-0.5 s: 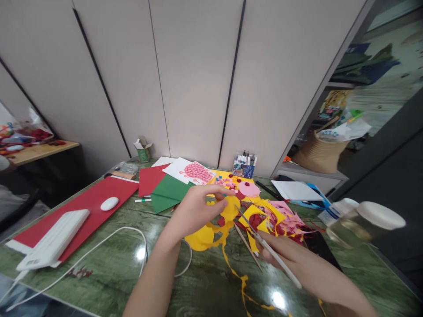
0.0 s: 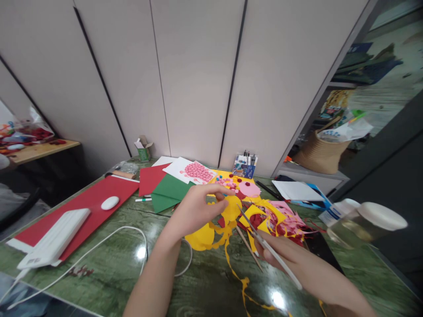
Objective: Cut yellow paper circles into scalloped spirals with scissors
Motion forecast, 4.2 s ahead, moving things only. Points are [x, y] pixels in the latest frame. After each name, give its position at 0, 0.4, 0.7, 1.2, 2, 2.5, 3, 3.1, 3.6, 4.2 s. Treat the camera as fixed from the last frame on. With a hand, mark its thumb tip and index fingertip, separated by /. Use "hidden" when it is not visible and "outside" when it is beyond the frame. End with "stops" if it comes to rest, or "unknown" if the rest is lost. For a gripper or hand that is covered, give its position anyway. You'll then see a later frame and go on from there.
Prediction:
white-handled scissors: [262, 240] [262, 240] [262, 240] [261, 243] [270, 239] [273, 241] [275, 242] [274, 241] [272, 238] [270, 238]
yellow paper circle with scalloped spiral strip: [231, 210] [233, 211] [233, 212] [230, 214] [243, 207] [249, 208] [254, 209] [254, 209] [254, 208] [251, 206]
left hand: [226, 202]/[236, 194] [227, 203]/[237, 195] [228, 204]/[237, 198] [225, 205]/[240, 201] [238, 197]/[242, 191] [244, 198]/[245, 193] [248, 202]/[248, 196] [249, 202]/[249, 195] [249, 201]/[250, 194] [244, 198]/[249, 190]

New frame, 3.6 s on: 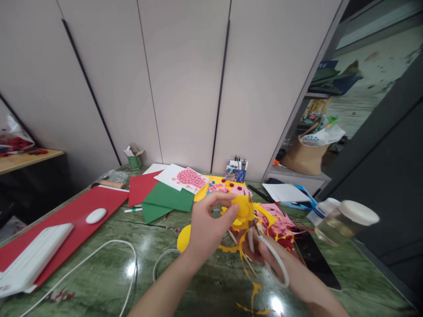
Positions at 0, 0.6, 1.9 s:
left hand: [236, 206]/[237, 199] [232, 203]/[236, 195] [228, 202]/[236, 195]

